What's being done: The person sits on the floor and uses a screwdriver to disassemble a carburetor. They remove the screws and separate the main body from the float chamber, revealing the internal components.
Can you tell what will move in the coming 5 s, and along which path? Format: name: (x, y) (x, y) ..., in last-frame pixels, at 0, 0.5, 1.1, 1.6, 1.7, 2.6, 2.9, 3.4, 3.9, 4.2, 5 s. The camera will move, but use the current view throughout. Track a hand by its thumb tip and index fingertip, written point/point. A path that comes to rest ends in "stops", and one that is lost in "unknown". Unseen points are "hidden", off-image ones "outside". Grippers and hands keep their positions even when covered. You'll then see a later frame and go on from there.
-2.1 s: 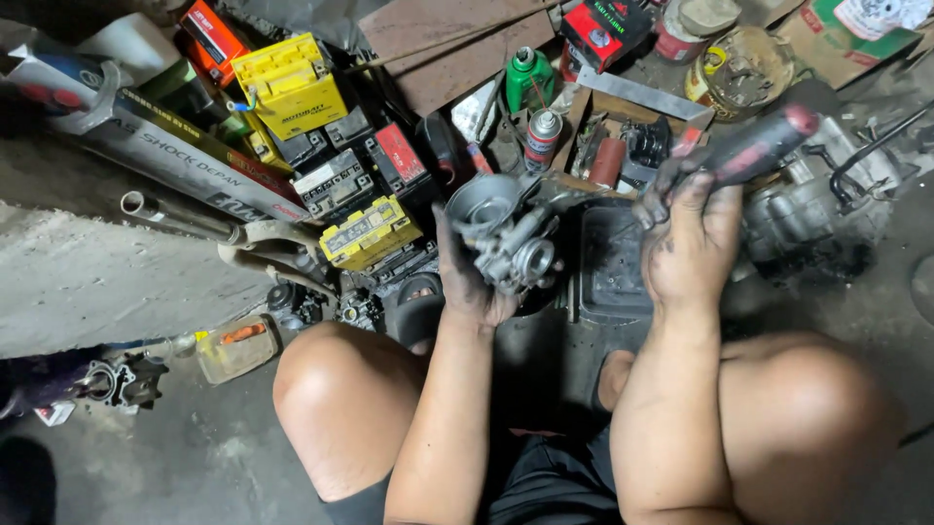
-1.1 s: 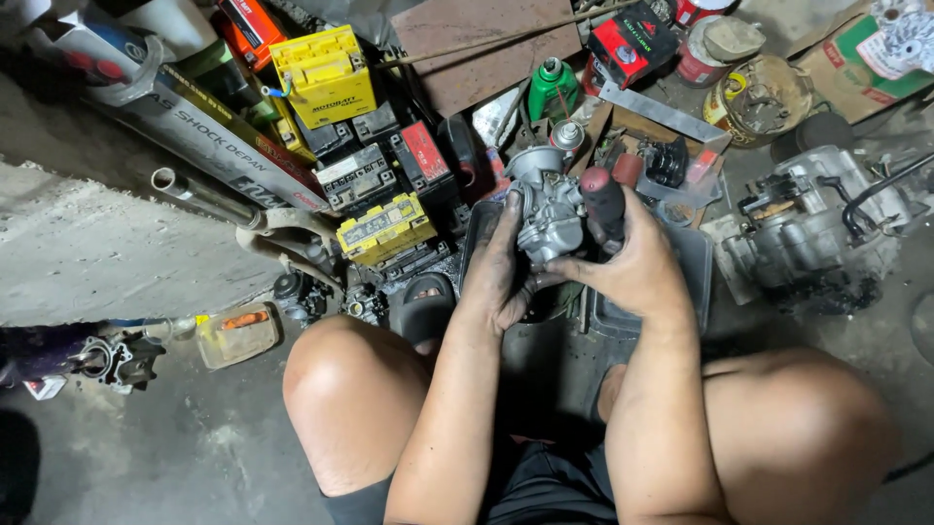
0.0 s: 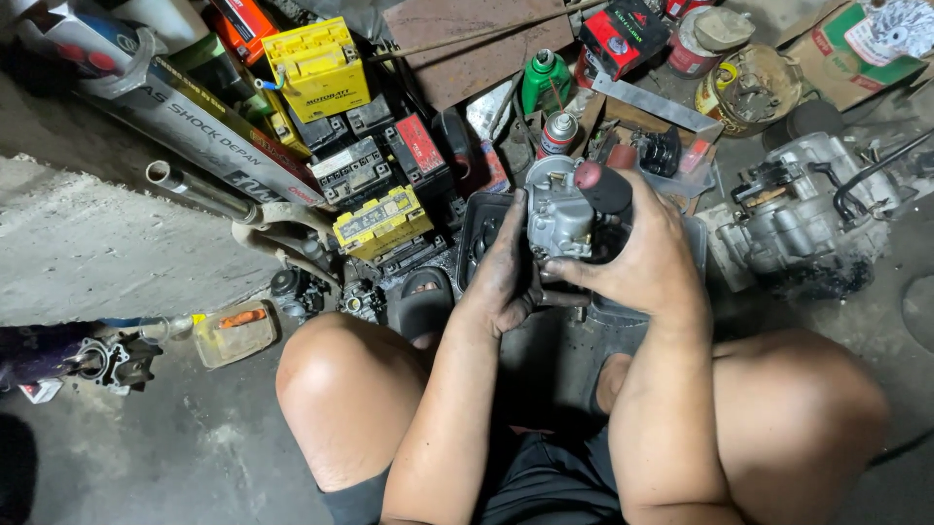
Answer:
silver metal carburetor: (559, 211) (558, 208) (572, 224) (545, 215) (537, 209) (525, 199) (533, 198) (520, 216) (544, 224) (546, 226) (539, 223)
screwdriver with black and red handle: (607, 201) (605, 189) (633, 203) (612, 196) (632, 188) (594, 187) (597, 190) (606, 205) (717, 251) (682, 253) (652, 236)
left hand: (523, 185)/(554, 210) (539, 189)/(540, 209) (517, 183)/(509, 193) (530, 195)/(516, 197) (517, 194)/(512, 193) (489, 193)/(523, 200) (500, 194)/(539, 207) (488, 185)/(524, 196) (534, 195)/(538, 204) (540, 199)/(528, 206) (537, 190)/(510, 206)
right hand: (552, 270)/(601, 177) (550, 261)/(603, 172) (579, 270)/(606, 189) (567, 257)/(595, 177) (582, 232)/(609, 179) (551, 215)/(581, 191) (555, 219)/(590, 194) (564, 241)/(596, 192) (731, 277)/(677, 266) (680, 273)/(641, 264) (634, 285)/(607, 240)

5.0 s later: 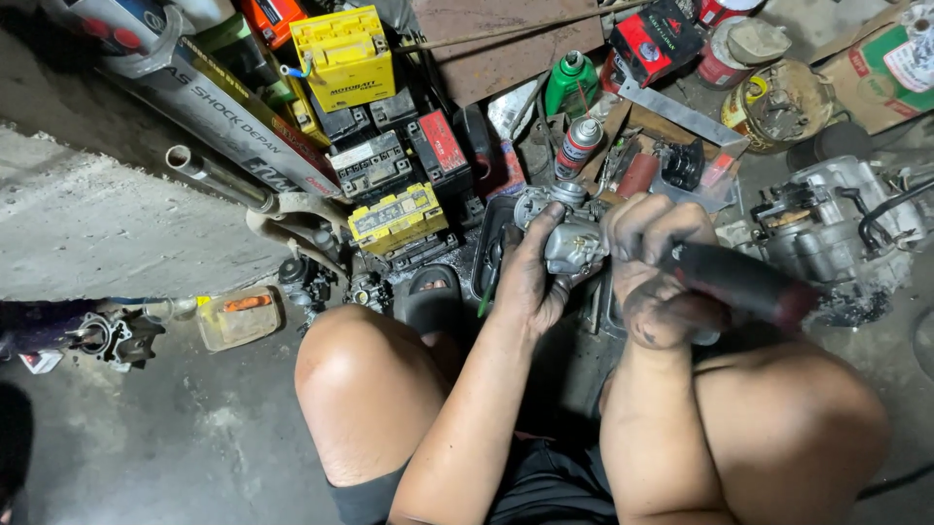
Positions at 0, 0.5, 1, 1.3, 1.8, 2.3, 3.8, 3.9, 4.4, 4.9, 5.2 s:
screwdriver with black and red handle: (698, 265) (681, 226) (638, 233) (628, 234) (629, 231) (635, 234) (599, 240) (596, 241) (609, 244) (610, 245) (620, 235)
left hand: (566, 201)/(533, 212) (559, 205)/(568, 208) (548, 210)/(561, 219) (551, 210)/(564, 219) (549, 208)/(568, 220) (543, 209)/(558, 215) (539, 209)/(560, 220) (539, 210)/(561, 222) (538, 210)/(562, 222) (532, 207)/(551, 219) (535, 208)/(554, 219)
right hand: (679, 318)/(645, 263) (616, 224)/(817, 234) (598, 246)/(697, 233) (617, 262)/(678, 242) (640, 253)/(687, 212) (632, 263)/(701, 203) (609, 264)/(630, 237) (619, 270)/(633, 232) (601, 279)/(664, 220) (597, 282)/(668, 225) (628, 254)/(688, 207)

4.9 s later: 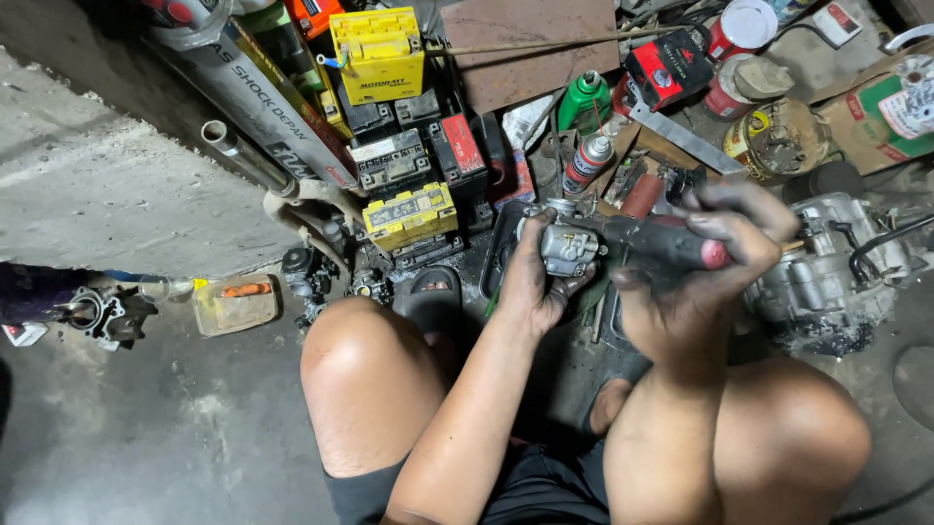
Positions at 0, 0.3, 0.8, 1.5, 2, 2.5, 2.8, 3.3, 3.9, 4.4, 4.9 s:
screwdriver with black and red handle: (645, 238) (653, 230) (652, 236) (650, 236) (653, 234) (665, 229) (652, 226) (661, 219) (671, 233) (668, 220) (674, 230)
right hand: (631, 271)/(701, 222) (658, 248)/(723, 206) (655, 253)/(712, 205) (658, 264)/(704, 223) (646, 248)/(714, 197) (668, 240)/(756, 187) (664, 243)/(719, 199) (655, 222)/(724, 208) (669, 249)/(737, 225) (669, 237)/(749, 181) (660, 229)/(761, 196)

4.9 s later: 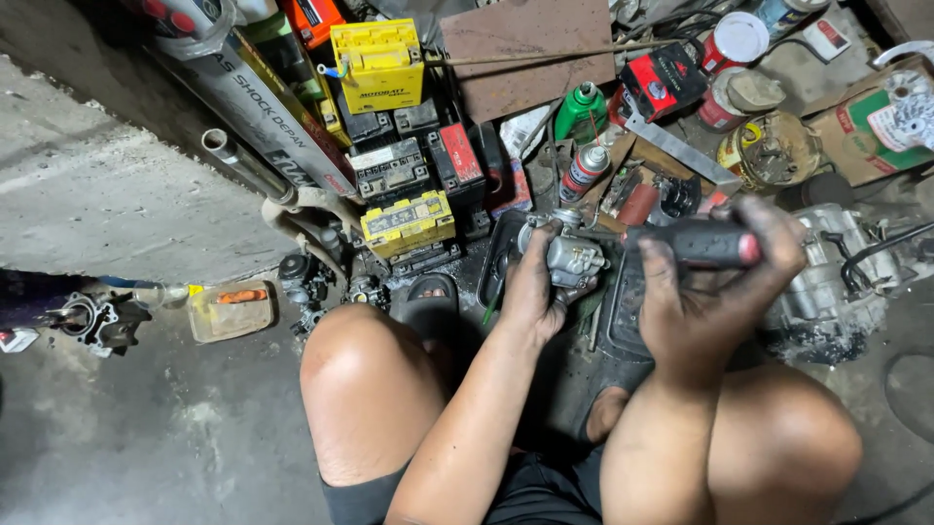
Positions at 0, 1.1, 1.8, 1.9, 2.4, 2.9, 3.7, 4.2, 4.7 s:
silver metal carburetor: (566, 252) (563, 251) (559, 251) (562, 254) (573, 257) (563, 248) (552, 239) (583, 241) (585, 246)
screwdriver with black and red handle: (671, 241) (671, 230) (660, 240) (662, 242) (700, 250) (658, 218) (663, 211) (821, 304) (773, 301)
left hand: (557, 221)/(564, 226) (567, 217)/(559, 240) (566, 223)/(562, 244) (568, 226)/(562, 245) (576, 227)/(573, 246) (578, 215)/(519, 232) (577, 228)/(494, 230) (599, 271)/(562, 220) (611, 263)/(557, 227)
right hand: (658, 239)/(757, 208) (650, 232)/(739, 185) (605, 238)/(630, 222) (600, 239)/(624, 222) (638, 245)/(663, 233) (603, 248)/(635, 231) (610, 237)/(628, 230) (794, 295)/(765, 286) (763, 306)/(717, 288)

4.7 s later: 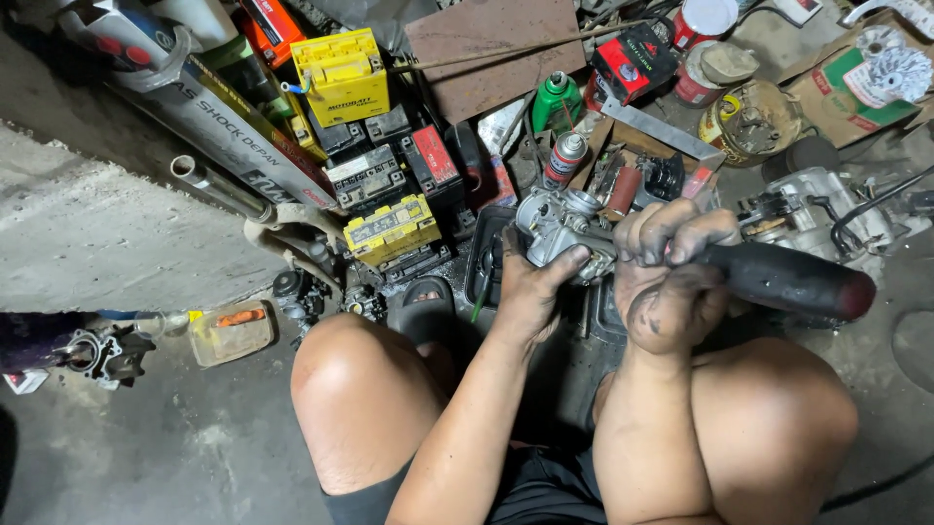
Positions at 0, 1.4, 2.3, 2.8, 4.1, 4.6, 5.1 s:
screwdriver with black and red handle: (733, 267) (654, 234) (665, 221) (666, 218) (642, 216) (641, 226) (653, 213)
left hand: (587, 247)/(535, 218) (580, 222)/(521, 216) (568, 231)/(553, 217) (564, 230)/(546, 214) (555, 224)/(554, 220) (558, 224)/(553, 222) (551, 225)/(545, 217)
right hand: (721, 272)/(681, 261) (604, 237)/(659, 201) (636, 233)/(752, 206) (643, 225)/(738, 223) (628, 244)/(715, 206) (632, 239)/(698, 215) (662, 233)/(742, 207)

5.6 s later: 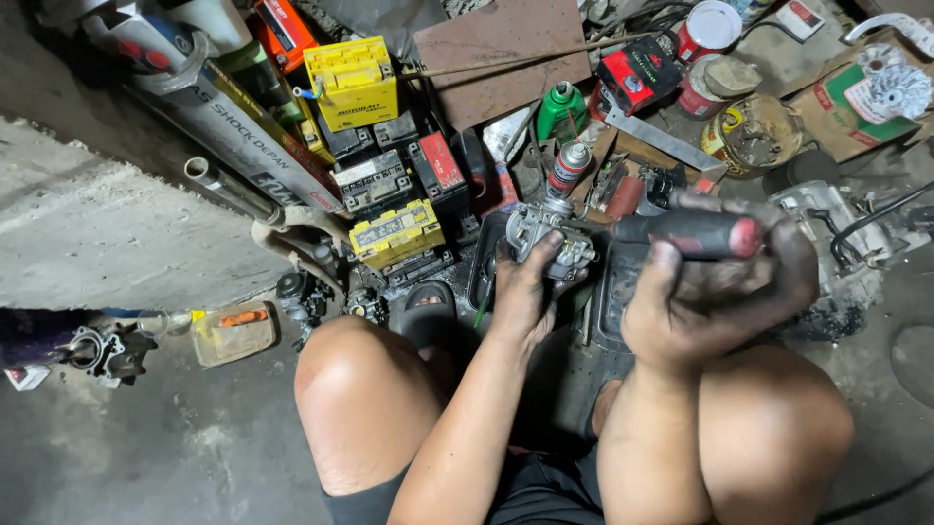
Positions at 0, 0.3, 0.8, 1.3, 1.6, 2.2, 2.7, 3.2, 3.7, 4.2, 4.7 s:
screwdriver with black and red handle: (664, 230) (656, 246) (678, 228) (675, 246) (678, 237) (664, 249) (658, 247) (663, 239) (665, 229) (661, 233) (661, 236)
left hand: (559, 233)/(547, 219) (559, 237)/(552, 227) (560, 238)/(549, 225) (555, 239)/(532, 221) (558, 240)/(520, 216) stops
right hand: (674, 249)/(755, 229) (651, 251)/(729, 231) (669, 232)/(796, 223) (692, 266)/(758, 219) (689, 250)/(765, 226) (668, 273)/(731, 231) (665, 253)/(727, 227) (664, 251)/(741, 216) (675, 249)/(768, 205) (680, 257)/(749, 210) (661, 248)/(734, 213)

